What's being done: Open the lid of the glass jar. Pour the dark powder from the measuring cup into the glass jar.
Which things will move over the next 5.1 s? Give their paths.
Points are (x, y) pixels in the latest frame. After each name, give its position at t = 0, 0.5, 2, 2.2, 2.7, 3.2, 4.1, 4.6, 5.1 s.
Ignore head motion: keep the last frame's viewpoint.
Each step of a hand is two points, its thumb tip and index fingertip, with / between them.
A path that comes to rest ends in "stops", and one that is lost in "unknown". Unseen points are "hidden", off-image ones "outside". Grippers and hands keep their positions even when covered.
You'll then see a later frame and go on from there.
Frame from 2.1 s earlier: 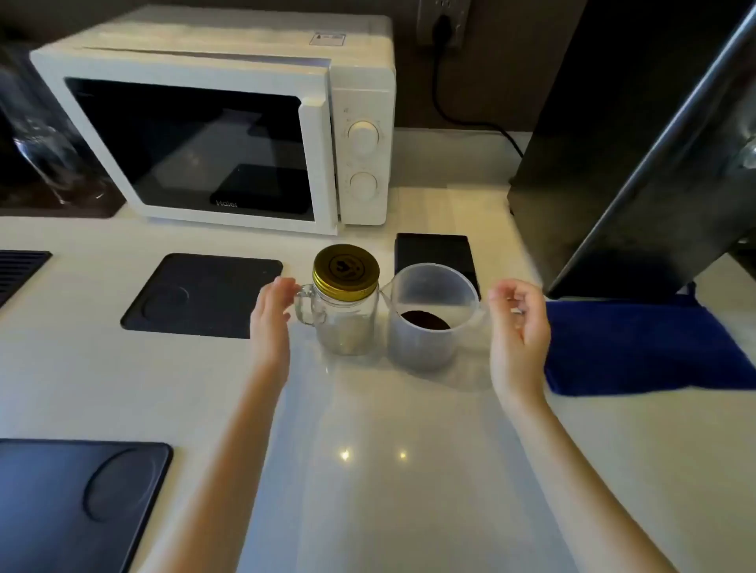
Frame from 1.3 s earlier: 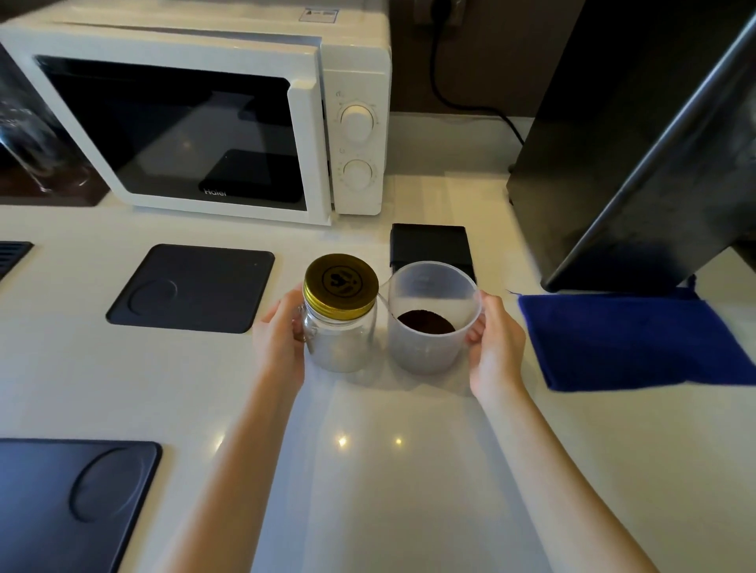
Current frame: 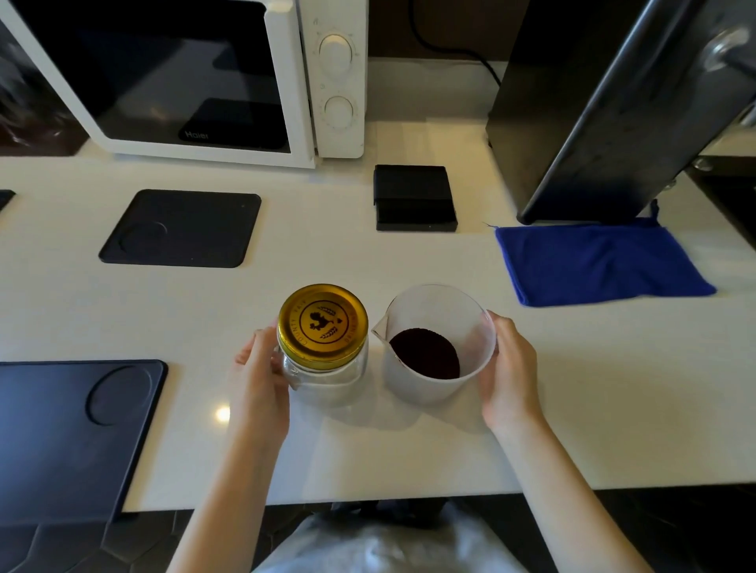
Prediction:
glass jar with handle: (324, 366) (326, 364) (329, 352) (328, 350) (326, 352) (322, 348) (334, 322) (336, 316) (353, 315)
gold metal jar lid: (323, 325) (325, 327) (386, 287) (386, 283) (386, 283) (386, 283) (386, 283) (386, 283) hidden
translucent plastic measuring cup: (436, 343) (434, 341) (434, 341) (434, 341) (435, 341) (444, 323) (426, 298) (463, 286) (425, 224)
left hand: (284, 320)/(301, 344) (278, 349)/(287, 325) (334, 393)/(297, 335) (333, 394)/(298, 338) (262, 343)/(289, 353) (270, 323)/(279, 359) (293, 285)/(279, 333) (291, 277)/(282, 322) (329, 267)/(313, 317)
right hand: (477, 318)/(478, 329) (408, 288)/(399, 259) (389, 306)/(386, 246) (413, 268)/(406, 252) (487, 318)/(475, 343) (475, 276)/(502, 301) (449, 251)/(456, 275) (511, 242)/(503, 272) (436, 159)/(441, 174)

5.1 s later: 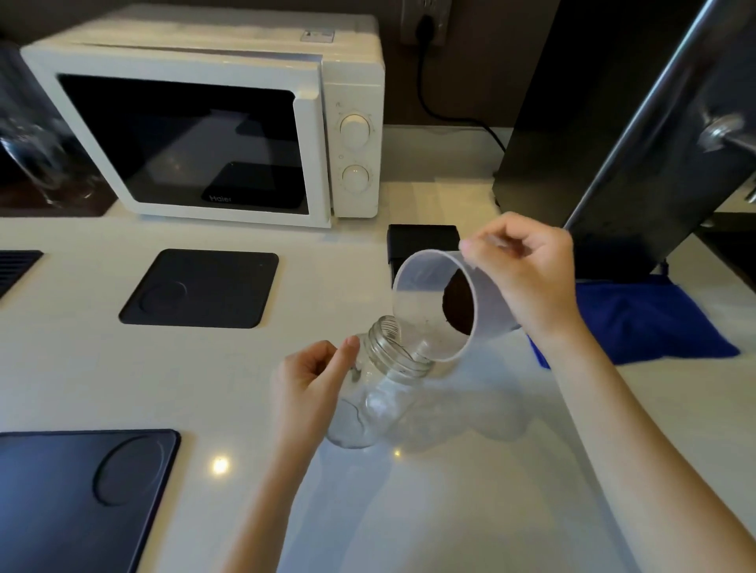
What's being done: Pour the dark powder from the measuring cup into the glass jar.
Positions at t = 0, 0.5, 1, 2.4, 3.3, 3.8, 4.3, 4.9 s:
glass jar with handle: (376, 385) (383, 378) (388, 370) stops
translucent plastic measuring cup: (455, 304) (450, 293) (449, 285) (451, 282) (451, 279) (447, 278) (447, 274) (442, 273)
left hand: (352, 337)/(337, 391) (360, 332)/(338, 382) (362, 329)/(343, 377) (368, 328)/(355, 381) (370, 328)/(359, 382) stops
right hand: (461, 239)/(467, 252) (425, 246)/(440, 251) (406, 243)/(428, 249) (401, 245)/(426, 249) (391, 258)/(416, 251) (386, 260)/(402, 226) (386, 255)/(406, 244) (380, 251)/(405, 258)

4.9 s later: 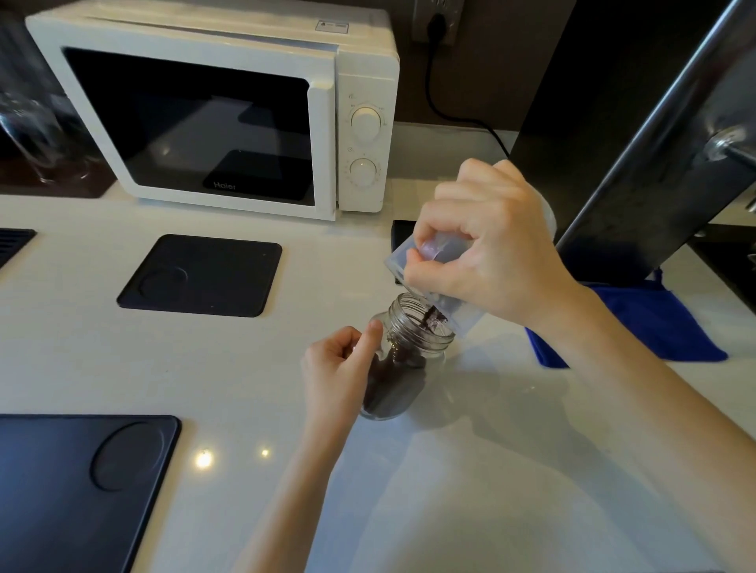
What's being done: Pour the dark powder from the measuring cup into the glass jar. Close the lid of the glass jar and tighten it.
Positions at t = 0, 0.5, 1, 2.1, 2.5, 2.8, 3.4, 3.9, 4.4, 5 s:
glass jar with handle: (400, 359) (400, 359) (402, 360) (372, 368) (366, 368) (366, 367) (365, 369) (365, 369) (365, 369) (369, 363)
gold metal jar lid: hidden hidden hidden (415, 336) (415, 336) (415, 336) (415, 336) (412, 328) (438, 254) (426, 292)
translucent plastic measuring cup: (458, 266) (453, 265) (452, 268) (482, 331) (473, 368) stops
left hand: (377, 320)/(371, 369) (377, 322)/(363, 368) (379, 323)/(364, 369) (333, 342)/(322, 379) (326, 354)/(316, 380) (325, 353)/(321, 378) (343, 421)/(302, 368) (355, 426)/(313, 367) (355, 441)/(309, 371) (387, 406)/(349, 328)
right hand: (402, 240)/(425, 249) (400, 244)/(420, 251) (398, 246)/(422, 254) (506, 316)/(536, 294) (507, 343)/(524, 362) (519, 348)/(512, 362) (424, 335)/(401, 304) (415, 354)/(382, 313) (439, 301)/(414, 228) (444, 341)/(395, 264)

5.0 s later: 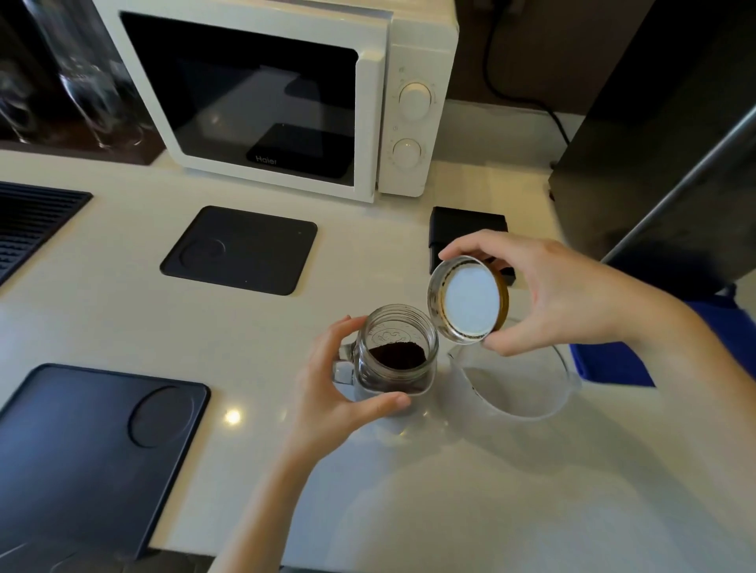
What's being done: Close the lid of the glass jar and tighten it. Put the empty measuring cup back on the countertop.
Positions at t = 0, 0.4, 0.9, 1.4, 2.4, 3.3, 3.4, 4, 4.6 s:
glass jar with handle: (396, 358) (399, 354) (392, 370) (393, 372) (394, 372) (386, 291) (386, 282) (388, 269) (386, 269)
gold metal jar lid: (468, 299) (432, 304) (402, 333) (405, 334) (407, 334) (394, 252) (394, 241) (391, 229) (389, 227)
left hand: (410, 405)/(378, 321) (415, 390)/(383, 314) (416, 392)/(384, 316) (418, 393)/(386, 318) (417, 397)/(387, 320) (403, 302)/(374, 254) (400, 287)/(372, 243) (403, 269)/(367, 219) (401, 375)/(385, 335)
right hand: (478, 346)/(434, 259) (447, 348)/(396, 264) (398, 376)/(368, 296) (403, 372)/(371, 281) (402, 384)/(381, 285) (373, 282)/(383, 230) (375, 267)/(383, 221) (403, 224)/(408, 184) (562, 347)/(551, 372)

